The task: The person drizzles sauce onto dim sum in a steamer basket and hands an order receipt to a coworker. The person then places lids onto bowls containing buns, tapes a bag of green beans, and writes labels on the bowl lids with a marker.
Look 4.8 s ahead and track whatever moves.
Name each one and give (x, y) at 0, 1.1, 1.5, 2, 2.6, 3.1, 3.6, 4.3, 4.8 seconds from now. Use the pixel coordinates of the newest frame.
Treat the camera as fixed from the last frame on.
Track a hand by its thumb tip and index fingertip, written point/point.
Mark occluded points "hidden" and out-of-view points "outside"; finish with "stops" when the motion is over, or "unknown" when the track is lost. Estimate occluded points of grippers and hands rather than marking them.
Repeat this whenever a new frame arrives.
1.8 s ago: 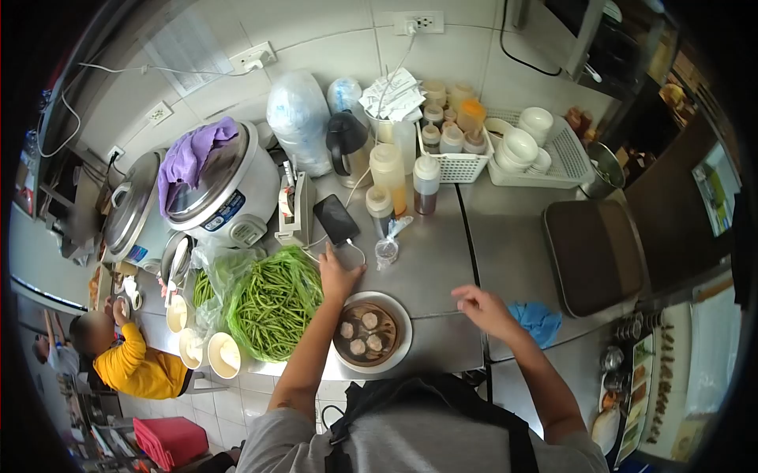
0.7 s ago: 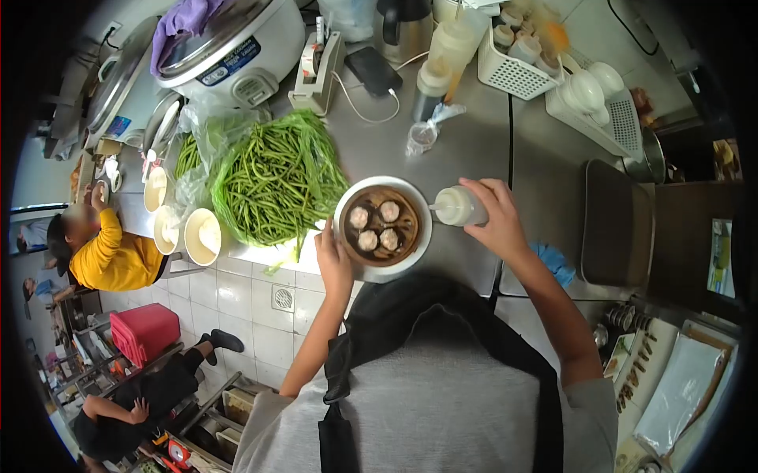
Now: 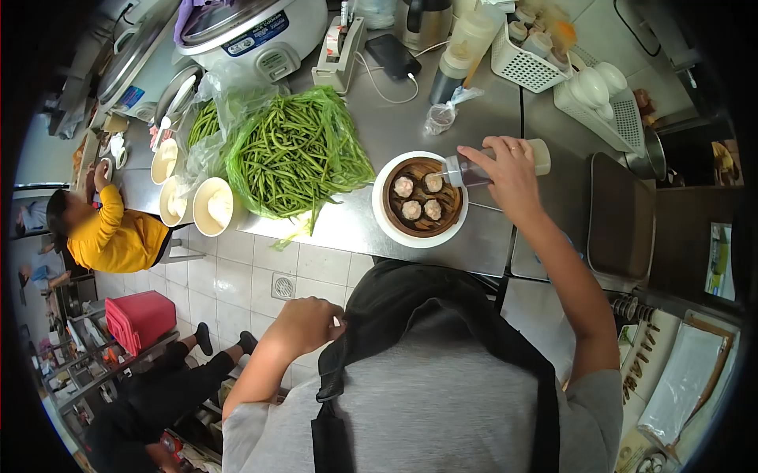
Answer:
bamboo steamer of dim sum on a white plate: (420, 199) (430, 195) (453, 200) (536, 202) (632, 216) stops
squeeze bottle of dark sauce: (495, 163) (518, 128) (511, 116) stops
wooden clothespin: hidden hidden hidden hidden (638, 402) (633, 252) stops
blue cleaning cloth: (565, 244) (565, 244) (565, 244) (565, 244) (565, 244) (565, 244) (565, 244) (583, 328) (590, 325)
left hand: (337, 326)/(341, 317) (386, 208)/(377, 189) (405, 190)/(406, 180) (495, 186)/(501, 178) (619, 194)/(616, 191) (616, 196)/(615, 188) (679, 108)/(686, 109) unknown
right hand: (493, 169)/(466, 150) (505, 138)/(530, 119) (545, 209)/(559, 197) (625, 394)/(629, 394) (638, 403)/(633, 401) (635, 263)/(629, 262) (599, 327)/(617, 332) (558, 333)/(573, 328) (561, 324)/(579, 324)

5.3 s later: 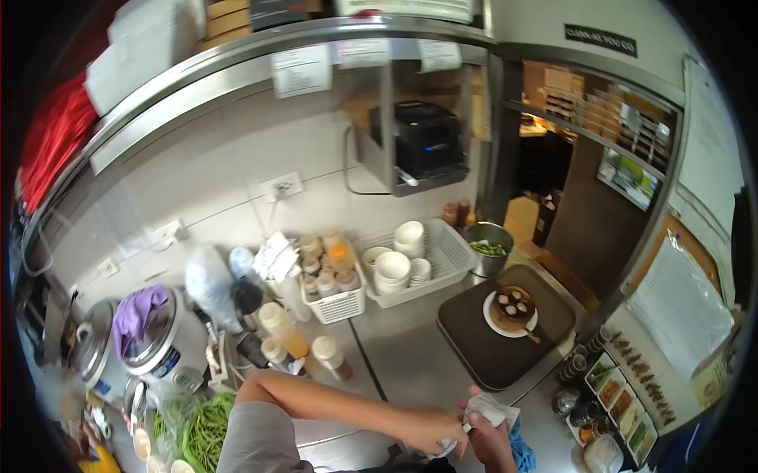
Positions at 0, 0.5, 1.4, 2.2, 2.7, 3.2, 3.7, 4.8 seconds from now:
white order receipt: (448, 446) (261, 93) (184, 113) hidden hidden hidden hidden hidden
white order receipt: (491, 410) (515, 447) outside hidden hidden hidden hidden hidden
left hand: (441, 453)/(458, 453) (257, 106)/(257, 91) outside unknown
right hand: (482, 413)/(474, 403) (502, 457)/(503, 446) outside unknown

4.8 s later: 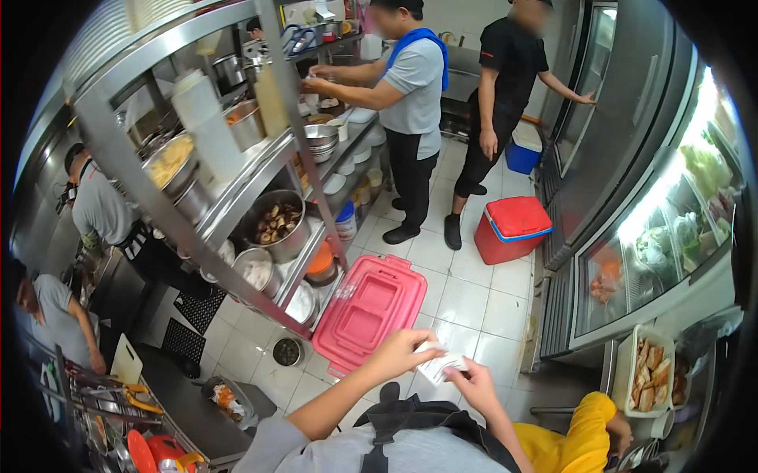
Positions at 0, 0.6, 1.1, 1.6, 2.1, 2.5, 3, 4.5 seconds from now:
white order receipt: (439, 363) (492, 210) (398, 90) (308, 10) (298, 2) hidden hidden hidden
left hand: (440, 352)/(438, 349) (466, 220)/(462, 212) (416, 227)/(412, 223) (388, 219)/(381, 218) (377, 206)/(368, 206) (391, 217)/(385, 222) (457, 258)/(452, 261) outside
right hand: (448, 371)/(445, 365) (502, 226)/(512, 227) (406, 107)/(411, 109) (309, 16)/(308, 17) (312, 26)/(311, 26) (291, 70)/(298, 72) (353, 97)/(362, 111) outside

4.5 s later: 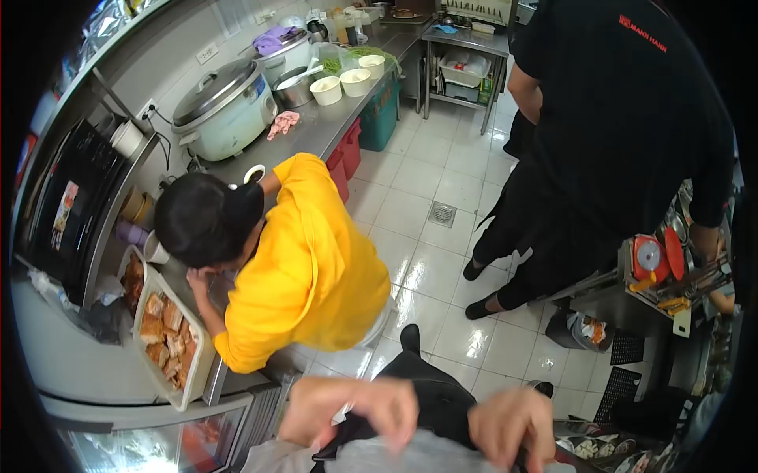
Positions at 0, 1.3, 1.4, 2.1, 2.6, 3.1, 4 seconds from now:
paper bowl of buns: (326, 90) (326, 74) (326, 72) (362, 26) (434, 18) (454, 15) (405, 14)
paper bowl of buns: (355, 82) (355, 82) (354, 81) (379, 44) (454, 36) (472, 28) (415, 20)
paper bowl of buns: (372, 66) (372, 66) (372, 66) (418, 53) (476, 40) (489, 38) (472, 33)
left hand: (328, 443)/(399, 443) (341, 76)/(333, 80) (344, 76)/(337, 81) (368, 39)/(364, 41) (444, 27)/(440, 29) (464, 20)/(461, 21) (410, 18)/(408, 20)
right hand: (530, 463)/(500, 459) (397, 63)/(396, 67) (390, 59)/(393, 63) (429, 47)/(427, 52) (482, 40)/(480, 44) (494, 38)/(492, 41) (441, 28)/(440, 26)

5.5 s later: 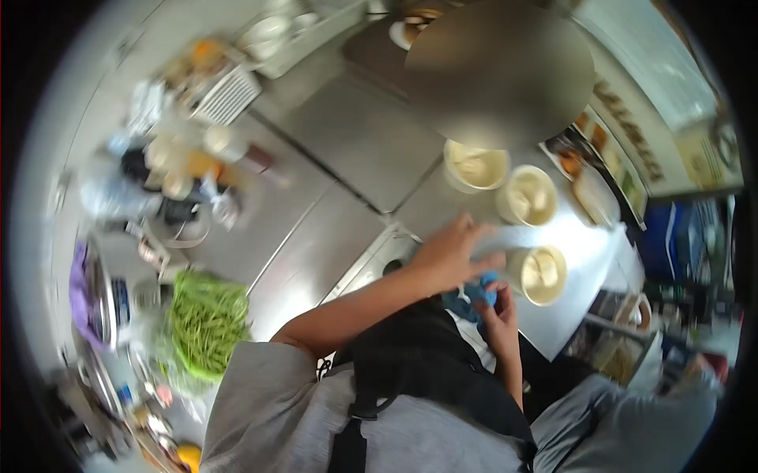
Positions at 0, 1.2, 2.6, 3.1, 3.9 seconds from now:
blue cleaning cloth: (474, 296) (327, 221) stops
left hand: (490, 257)/(488, 235) (323, 242)/(296, 219) (358, 385)/(353, 369) (360, 380)/(355, 366) (365, 347)/(359, 332)
right hand: (480, 305)/(486, 287) (453, 352)/(452, 343) (462, 260)/(464, 256) (499, 220)/(502, 209) (504, 198)/(503, 191)

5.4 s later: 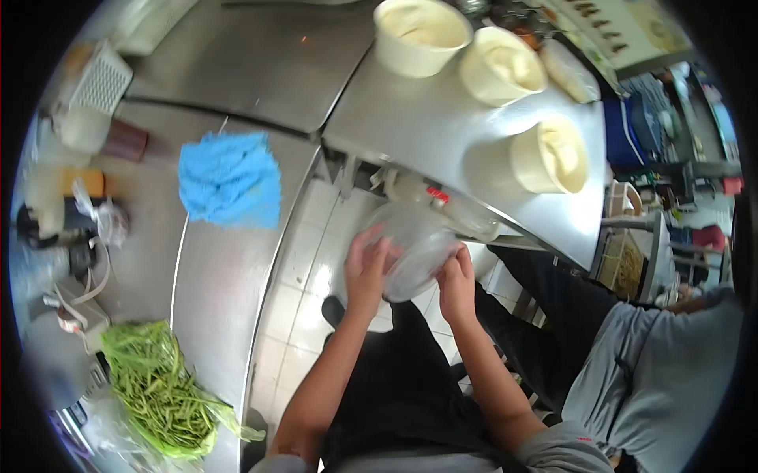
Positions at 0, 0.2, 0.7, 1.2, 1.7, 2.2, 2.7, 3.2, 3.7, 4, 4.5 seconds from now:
clear plastic lid: (400, 248) (398, 226) (428, 231) (359, 366) (350, 374) (353, 371) (350, 370) (351, 366) (356, 363) (360, 360) (407, 259)
clear plastic lid: (415, 254) (544, 251) (562, 143) (546, 138) stops
left hand: (386, 239)/(377, 226) (343, 211)/(348, 191) (386, 200)/(387, 180) (342, 348)/(347, 346) (331, 363)/(334, 358) (332, 365)/(334, 358) (329, 363)/(330, 356) (330, 359)/(331, 352) (336, 355)/(336, 349) (340, 350)/(340, 345) (371, 223)/(379, 217)
right hand: (453, 257)/(448, 241) (574, 249)/(573, 226) (591, 144)/(586, 132) (424, 266)/(422, 258) (454, 118)/(460, 109) (439, 132)/(440, 125) (457, 117)/(458, 106) (453, 119)/(452, 111) (493, 160)/(495, 154) (498, 176)/(501, 172) (636, 157)/(605, 141)

